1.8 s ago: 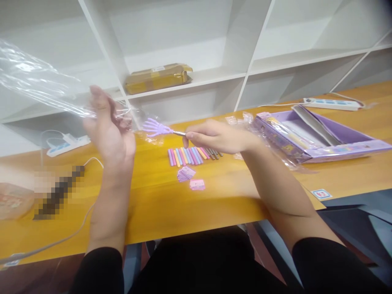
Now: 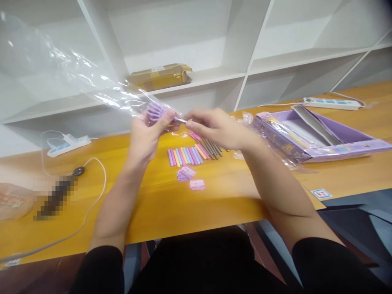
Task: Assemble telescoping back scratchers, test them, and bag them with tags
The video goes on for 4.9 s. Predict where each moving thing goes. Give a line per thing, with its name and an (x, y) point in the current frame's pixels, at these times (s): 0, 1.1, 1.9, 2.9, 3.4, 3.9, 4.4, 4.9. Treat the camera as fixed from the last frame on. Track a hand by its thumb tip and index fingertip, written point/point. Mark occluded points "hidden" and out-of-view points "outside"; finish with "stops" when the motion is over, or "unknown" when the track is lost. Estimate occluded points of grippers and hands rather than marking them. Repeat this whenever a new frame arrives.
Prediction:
purple back scratcher with handle: (181, 121) (140, 109) (132, 99) (150, 104) (172, 108) (177, 98) (168, 94) (160, 77)
clear plastic bag: (92, 80) (118, 98) (113, 89) (147, 100) (170, 105) (174, 93) (163, 82) (156, 71)
left hand: (175, 109)/(169, 114) (160, 99)/(165, 109) (165, 98)/(168, 111) (181, 113)/(177, 124) (187, 121)/(176, 131) (190, 138)/(185, 131) (188, 140)/(182, 122) (184, 132)/(187, 109)
right hand: (181, 124)/(188, 132) (175, 121)/(181, 133) (175, 126)/(185, 122) (175, 135)/(176, 137) (178, 135)/(177, 139) (179, 133)/(183, 134) (178, 131)/(181, 121) (175, 135)/(196, 133)

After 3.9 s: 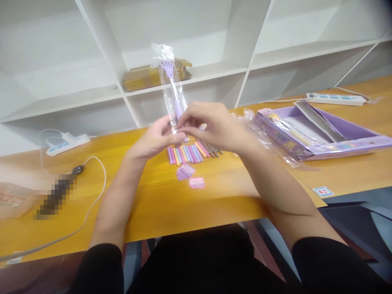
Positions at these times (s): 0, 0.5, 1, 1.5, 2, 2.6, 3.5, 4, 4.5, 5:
purple back scratcher with handle: (175, 94) (166, 90) (156, 71) (153, 80) (152, 77) (158, 79) (169, 92) (174, 154) (174, 159) (173, 158)
clear plastic bag: (171, 88) (160, 77) (153, 65) (147, 71) (149, 71) (155, 71) (166, 83) (175, 144) (175, 152) (175, 151)
left hand: (189, 136)/(184, 129) (187, 137)/(180, 119) (183, 129)/(186, 105) (190, 139)/(192, 115) (182, 139)/(190, 118) (183, 149)/(195, 123) (181, 144)/(188, 135) (180, 124)/(173, 116) (187, 136)/(180, 136) (186, 130)/(173, 139)
right hand: (177, 130)/(182, 131) (176, 128)/(179, 118) (173, 133)/(195, 131) (177, 130)/(181, 141) (183, 133)/(185, 150) (182, 145)/(188, 147) (181, 151)/(192, 162) (177, 189)/(180, 191) (187, 171)/(189, 170) (186, 180)/(193, 170)

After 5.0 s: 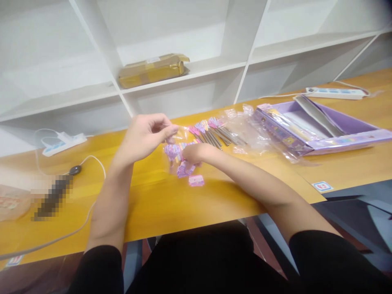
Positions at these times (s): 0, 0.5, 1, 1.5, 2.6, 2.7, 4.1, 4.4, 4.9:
clear plastic bag: (173, 149) (174, 149) (173, 143) (171, 139) (169, 142) (169, 141) (166, 146) stops
purple paper tag: hidden hidden hidden (198, 129) (185, 114) (184, 113) (167, 133) (164, 134) (164, 134)
left hand: (184, 127)/(170, 137) (179, 130)/(171, 138) (179, 123)/(168, 134) (172, 108)/(166, 132) (173, 110)/(170, 126) (172, 109)/(170, 124) (167, 114)/(174, 117) (163, 110)/(169, 111) (163, 106)/(169, 108)
right hand: (185, 178)/(192, 167) (185, 173)/(190, 163) (190, 144)/(196, 144) (186, 128)/(192, 133) (179, 118)/(177, 120) (179, 118)/(177, 117) (177, 126)/(164, 125) (173, 132)/(158, 128) (173, 132)/(162, 127)

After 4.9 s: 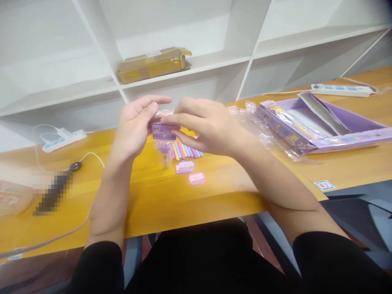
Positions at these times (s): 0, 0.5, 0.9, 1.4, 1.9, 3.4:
purple paper tag: (165, 131) (163, 123) (162, 125) (161, 121) (162, 124) hidden
left hand: (164, 101)/(169, 104) (160, 94)/(167, 99) (164, 102)/(169, 108) (175, 122)/(168, 113) (172, 131)/(163, 118) (156, 114)/(151, 103)
right hand: (174, 128)/(162, 123) (164, 135)/(164, 106) (163, 135)/(160, 112) (162, 134)/(161, 115) (156, 131)/(179, 133) unknown

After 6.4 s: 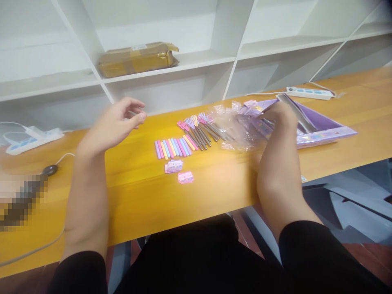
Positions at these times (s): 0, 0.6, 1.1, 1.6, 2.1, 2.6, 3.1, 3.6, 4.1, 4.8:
second clear plastic bag: hidden hidden (245, 123) (247, 103) (251, 52) (228, 51) (221, 81) (243, 110) hidden hidden
purple handle grip: (157, 150) (157, 150) (157, 150) (157, 150) (154, 151) (146, 147) (149, 138) (146, 150) (148, 150) (149, 150)
left hand: (146, 117)/(145, 110) (147, 117)/(146, 110) (149, 120)/(149, 113) (158, 145)/(153, 142) (160, 148)/(148, 152) (155, 142)/(147, 150) (154, 141)/(149, 145) (151, 151)/(145, 155) stops
right hand: (257, 112)/(264, 113) (268, 110)/(270, 108) (242, 127)/(247, 127) (249, 109)/(252, 108) (247, 81)/(246, 78) (226, 86)/(229, 83) (230, 97)/(227, 100) (249, 103)/(250, 100) unknown

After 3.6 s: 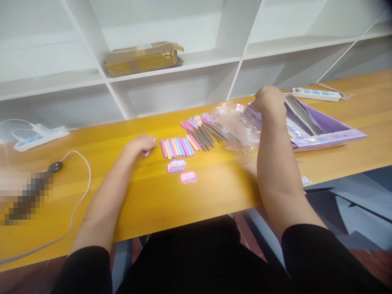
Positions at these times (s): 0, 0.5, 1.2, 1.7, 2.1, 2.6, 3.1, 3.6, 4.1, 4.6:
purple handle grip: (149, 149) (152, 149) (153, 149) (153, 136) (155, 103) (148, 101) (148, 108) (156, 105) (155, 98) (152, 103)
metal rod with purple claw: hidden hidden (199, 133) (209, 99) (214, 76) (221, 72) (219, 77) (222, 77) (206, 78) (188, 96)

